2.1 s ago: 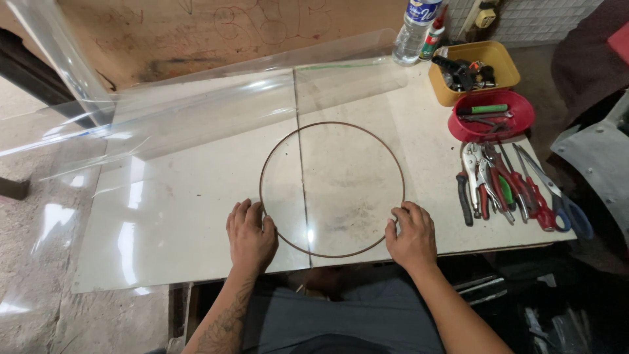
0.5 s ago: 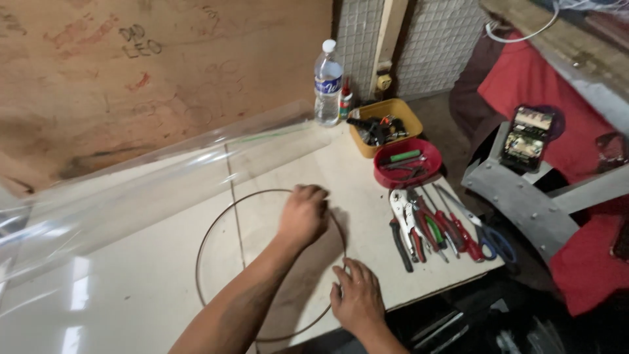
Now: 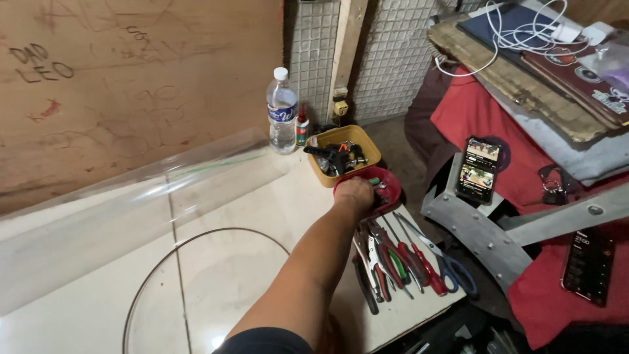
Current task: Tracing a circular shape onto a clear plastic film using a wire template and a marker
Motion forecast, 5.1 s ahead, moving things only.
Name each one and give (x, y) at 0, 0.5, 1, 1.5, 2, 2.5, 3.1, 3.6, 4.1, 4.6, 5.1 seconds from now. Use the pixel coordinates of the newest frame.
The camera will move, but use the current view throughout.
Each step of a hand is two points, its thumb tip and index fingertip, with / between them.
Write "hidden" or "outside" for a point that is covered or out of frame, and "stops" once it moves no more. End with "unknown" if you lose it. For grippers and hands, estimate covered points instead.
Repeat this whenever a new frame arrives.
green marker: (374, 182) (383, 187) (307, 255) (289, 304) (292, 311) (292, 304) (268, 288) (259, 269) (302, 270) (284, 315) (258, 295)
black marker cap: hidden hidden hidden (289, 350) (292, 351) (293, 348) (295, 337) (293, 333) (294, 337) (293, 335) hidden
left hand: (370, 189)/(366, 192) (369, 188)/(367, 190) (299, 279)/(299, 266) (283, 336)/(282, 330) (286, 346)/(288, 337) (294, 336)/(280, 339) (277, 304)/(257, 319) (256, 293)/(255, 276) (290, 295)/(293, 287) (276, 319)/(264, 316) (279, 336)/(272, 316)

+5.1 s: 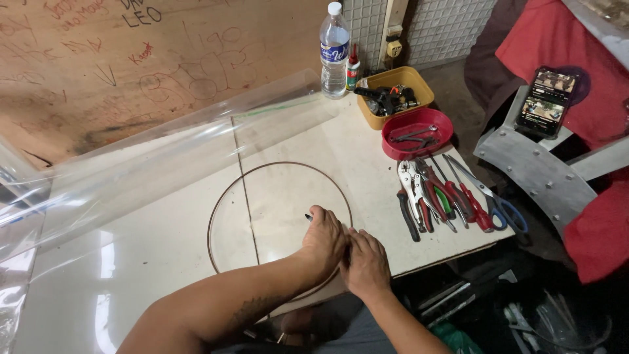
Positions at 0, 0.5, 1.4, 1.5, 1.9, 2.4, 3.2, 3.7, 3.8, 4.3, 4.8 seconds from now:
green marker: (311, 218) (321, 227) (253, 178) (244, 187) (182, 222) (173, 229) (286, 192) (354, 183) (355, 184) (357, 184) (339, 167)
black marker cap: hidden hidden (248, 162) (230, 164) (150, 218) (139, 231) (271, 186) (356, 173) (357, 174) (359, 175) (339, 159)
left hand: (331, 243)/(325, 228) (326, 251)/(323, 242) (272, 184)/(261, 189) (260, 178)/(255, 191) (192, 204)/(202, 218) (178, 211)/(189, 224) (297, 200)/(287, 191) (357, 195)/(351, 187) (356, 196)/(351, 188) (354, 196)/(352, 188) (339, 177)/(335, 172)
right hand: (341, 257)/(350, 231) (344, 254)/(350, 231) (347, 256)/(345, 233) (342, 261)/(345, 233) (337, 273)/(347, 231) stops

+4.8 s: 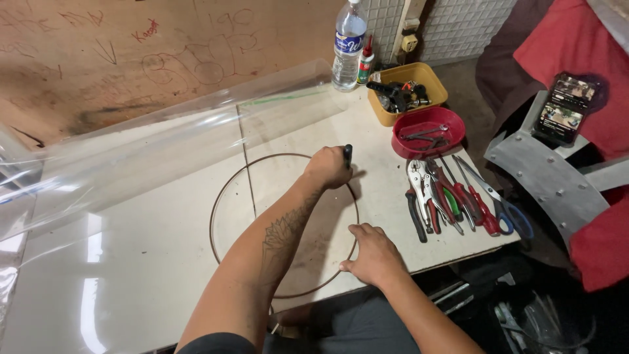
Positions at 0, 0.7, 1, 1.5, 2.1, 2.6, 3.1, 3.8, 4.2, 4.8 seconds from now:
green marker: (348, 160) (306, 139) (285, 136) (246, 140) (212, 166) (192, 204) (194, 251) (240, 304) (259, 313) (282, 316)
black marker cap: (348, 151) (301, 131) (281, 129) (240, 135) (207, 161) (186, 201) (186, 250) (236, 305) (258, 315) (286, 315)
left hand: (348, 171)/(342, 165) (310, 151)/(299, 146) (291, 147)/(281, 146) (255, 151)/(245, 151) (222, 176)/(213, 176) (199, 212)/(196, 208) (201, 257)/(198, 250) (242, 318)/(242, 298) (258, 327)/(263, 305) (280, 329)/(284, 305)

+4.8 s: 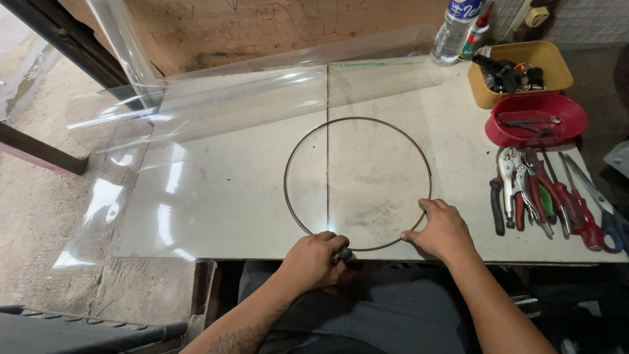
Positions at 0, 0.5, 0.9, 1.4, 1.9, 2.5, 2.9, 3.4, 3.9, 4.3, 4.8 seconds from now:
green marker: (341, 254) (348, 252) (347, 256) (348, 260) (331, 251) (373, 260) (384, 259) (361, 260) (349, 250) (347, 241) (345, 241)
black marker cap: (345, 254) (353, 251) (335, 261) (339, 264) (321, 255) (367, 263) (379, 262) (351, 264) (336, 253) (333, 244) (330, 242)
left hand: (339, 264)/(344, 245) (343, 261)/(350, 243) (349, 268)/(356, 250) (347, 272)/(355, 254) (334, 263)/(338, 245) (365, 271)/(385, 251) (375, 262)/(396, 249) (356, 272)/(367, 252) (353, 260)/(355, 245) (349, 251)/(353, 237) (350, 250)/(350, 235)
right hand: (405, 236)/(423, 204) (403, 236)/(422, 204) (403, 236)/(422, 203) (404, 237)/(423, 203) (405, 237)/(424, 203) (408, 232)/(433, 194) (410, 230)/(433, 197) (410, 232)/(434, 195) (411, 231)/(417, 232) (401, 238)/(418, 238) (390, 243)/(408, 241)

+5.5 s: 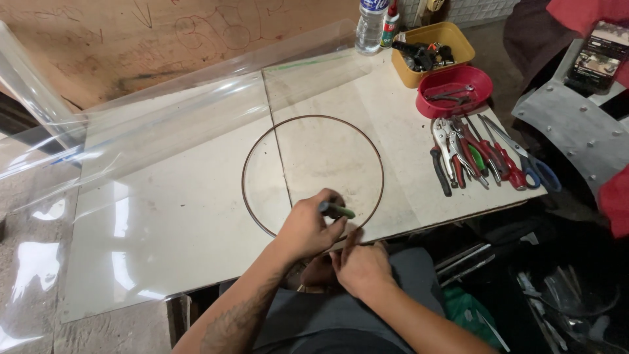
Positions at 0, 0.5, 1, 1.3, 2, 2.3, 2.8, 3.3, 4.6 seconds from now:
green marker: (338, 210) (379, 214) (384, 220) (387, 219) (399, 180) (397, 154) (391, 135) (245, 175) (201, 247)
black marker cap: (325, 207) (385, 211) (391, 217) (394, 216) (406, 175) (403, 146) (395, 126) (229, 190) (225, 269)
left hand: (338, 225)/(340, 205) (370, 229)/(371, 216) (369, 233)/(372, 220) (371, 232)/(375, 219) (395, 194)/(392, 186) (398, 165)/(391, 159) (390, 144)/(387, 136) (252, 180)/(245, 170) (222, 261)/(217, 246)
right hand: (334, 253)/(359, 234) (318, 256)/(341, 247) (316, 261)/(342, 254) (317, 261)/(340, 254) (313, 259)/(345, 241) (313, 258)/(346, 238) (315, 258)/(345, 240) (316, 259)/(346, 233) (323, 258)/(347, 224)

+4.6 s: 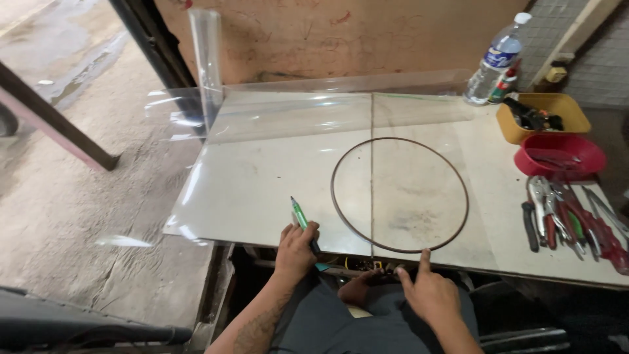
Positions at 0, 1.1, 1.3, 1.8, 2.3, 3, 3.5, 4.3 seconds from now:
brown wire ring: (400, 195) (400, 195) (400, 195) (400, 195) (376, 203) (310, 214) (284, 208) (279, 205)
green marker: (302, 220) (290, 223) (289, 225) (328, 225) (326, 221) (246, 234) (222, 232) (212, 228)
black marker cap: (314, 247) (303, 248) (304, 247) (340, 253) (332, 252) (255, 262) (231, 258) (229, 248)
left hand: (314, 240)/(316, 225) (308, 239)/(306, 227) (308, 239)/(306, 226) (351, 248)/(343, 229) (346, 249)/(341, 233) (274, 270)/(262, 238) (251, 262)/(236, 238) (243, 245)/(228, 229)
right hand: (402, 273)/(431, 251) (472, 286)/(473, 276) (465, 289)/(466, 279) (489, 260)/(489, 254) (453, 274)/(466, 254) (438, 273)/(441, 265) (468, 262)/(493, 250) (457, 269)/(478, 266)

